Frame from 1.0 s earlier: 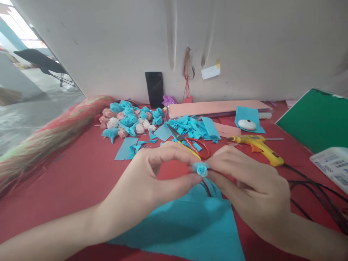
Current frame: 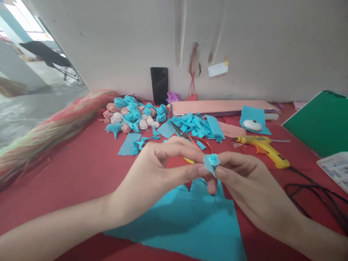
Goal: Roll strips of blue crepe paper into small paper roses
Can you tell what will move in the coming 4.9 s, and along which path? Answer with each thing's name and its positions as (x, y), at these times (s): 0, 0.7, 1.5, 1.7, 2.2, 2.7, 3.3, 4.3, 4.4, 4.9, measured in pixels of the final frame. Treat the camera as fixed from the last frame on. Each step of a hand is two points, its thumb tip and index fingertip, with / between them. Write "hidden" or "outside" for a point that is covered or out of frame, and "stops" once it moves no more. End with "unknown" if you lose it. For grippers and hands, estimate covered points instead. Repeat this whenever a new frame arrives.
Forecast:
small blue crepe paper rose: (212, 161) (209, 164) (218, 174) (219, 176) (215, 178) (211, 177) (204, 186) (193, 193) (193, 192) (194, 184)
left hand: (213, 168)/(218, 174) (208, 169)/(207, 175) (215, 176)/(215, 186) (218, 179)/(217, 187) (219, 187)/(212, 186) (212, 184)/(211, 182) (206, 189)/(208, 192) (198, 199)/(205, 201) (197, 201)/(205, 200) (194, 192)/(202, 188)
right hand: (207, 168)/(209, 173) (197, 183)/(205, 179) (202, 183)/(203, 182) (204, 182)/(200, 186) (203, 184)/(205, 199) (206, 183)/(211, 199) (203, 186)/(205, 200) (210, 203)/(197, 202) (210, 201)/(198, 199) (206, 188)/(203, 204)

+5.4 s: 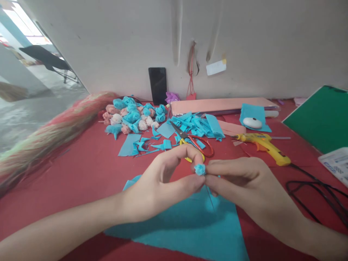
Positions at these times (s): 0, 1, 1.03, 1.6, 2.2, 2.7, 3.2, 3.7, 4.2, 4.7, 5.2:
small blue crepe paper rose: (200, 170) (208, 169) (208, 168) (211, 166) (212, 166) (212, 165) (210, 170) (209, 169) (215, 165) stops
left hand: (211, 179)/(201, 175) (199, 165)/(200, 172) (198, 166)/(200, 173) (194, 171)/(208, 178) (190, 173)/(214, 182) (200, 170)/(203, 177) (207, 174)/(206, 183) (202, 176)/(214, 185) (206, 165)/(205, 175) (207, 166)/(212, 181) (208, 167)/(217, 182)
right hand: (200, 177)/(196, 197) (196, 181)/(201, 208) (195, 181)/(201, 207) (198, 179)/(202, 195) (198, 181)/(206, 199) (200, 177)/(207, 197) (201, 182)/(208, 207) (202, 182)/(206, 205) (201, 174)/(200, 193) (196, 175)/(204, 195) (200, 176)/(207, 193)

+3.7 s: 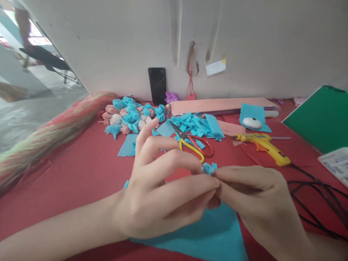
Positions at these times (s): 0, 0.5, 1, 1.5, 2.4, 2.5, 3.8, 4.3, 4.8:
small blue crepe paper rose: (208, 169) (214, 165) (211, 165) (213, 165) (218, 174) (219, 177) (218, 175) (213, 178) (210, 178)
left hand: (200, 176)/(212, 185) (204, 165)/(203, 176) (205, 166)/(210, 181) (206, 167)/(215, 182) (212, 182)/(212, 186) (210, 181)/(212, 185) (206, 177)/(213, 178) (216, 175)/(214, 198) (197, 178)/(218, 188)
right hand: (200, 182)/(204, 206) (199, 174)/(199, 193) (194, 176)/(202, 195) (199, 176)/(205, 193) (213, 172)/(204, 186) (212, 172)/(204, 188) (213, 177)/(209, 200) (212, 184)/(201, 205) (212, 189)/(199, 203)

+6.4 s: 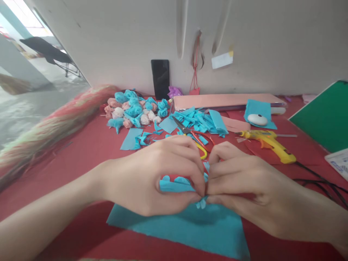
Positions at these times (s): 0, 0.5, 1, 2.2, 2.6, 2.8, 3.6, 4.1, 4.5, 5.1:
small blue crepe paper rose: (202, 203) (203, 207) (202, 208) (216, 184) (214, 158) (216, 161) (201, 175) (196, 181) (196, 177) (196, 174)
left hand: (199, 190)/(206, 202) (200, 192)/(205, 210) (200, 195)/(203, 210) (207, 175)/(204, 182) (212, 160)/(213, 167) (214, 163)/(213, 165) (206, 177)/(227, 179) (195, 182)/(222, 186) (194, 180)/(220, 180) (199, 175)/(223, 171)
right hand: (205, 197)/(216, 216) (205, 200)/(210, 216) (205, 202)/(211, 221) (210, 190)/(219, 213) (211, 164)/(225, 190) (214, 167)/(230, 193) (204, 175)/(224, 192) (201, 181)/(211, 203) (202, 183)/(224, 207) (206, 178)/(208, 198)

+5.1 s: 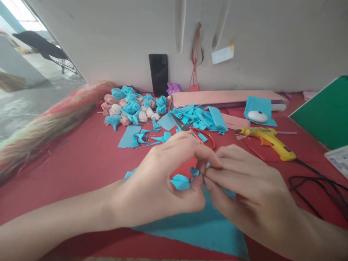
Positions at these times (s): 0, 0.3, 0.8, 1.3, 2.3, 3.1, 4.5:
small blue crepe paper rose: (195, 172) (195, 172) (195, 173) (198, 171) (210, 171) (198, 171) (194, 176)
left hand: (198, 173)/(222, 169) (195, 177)/(220, 175) (195, 176)/(220, 185) (194, 173)/(219, 167) (211, 181)/(226, 161) (200, 180)/(221, 167) (195, 185)/(226, 183)
right hand: (205, 176)/(206, 196) (204, 176)/(202, 189) (208, 178)/(205, 197) (209, 173)/(210, 195) (216, 172)/(220, 202) (205, 175)/(204, 194) (208, 179)/(203, 190)

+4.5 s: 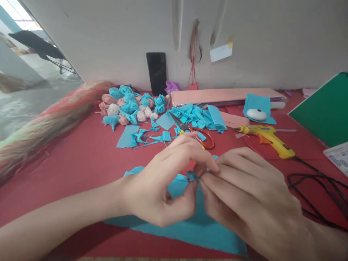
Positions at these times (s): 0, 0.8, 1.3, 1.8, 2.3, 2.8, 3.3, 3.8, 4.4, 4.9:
small blue crepe paper rose: (192, 175) (193, 172) (200, 170) (210, 201) (210, 217) (205, 217) (209, 221) (207, 223) (209, 207) (209, 188)
left hand: (193, 184)/(223, 182) (194, 176)/(221, 165) (196, 185)/(222, 151) (202, 172)/(208, 184) (203, 202)/(204, 214) (199, 205)/(202, 217) (203, 206)/(208, 222) (211, 216)/(207, 224) (201, 201)/(204, 208) (202, 193)/(202, 203)
right hand: (205, 178)/(201, 190) (197, 173)/(193, 183) (203, 169)/(207, 193) (209, 207)/(205, 215) (212, 218)/(211, 227) (205, 217)/(206, 225) (208, 220)/(210, 229) (205, 215)/(209, 227) (204, 201)/(206, 216) (207, 191)/(217, 212)

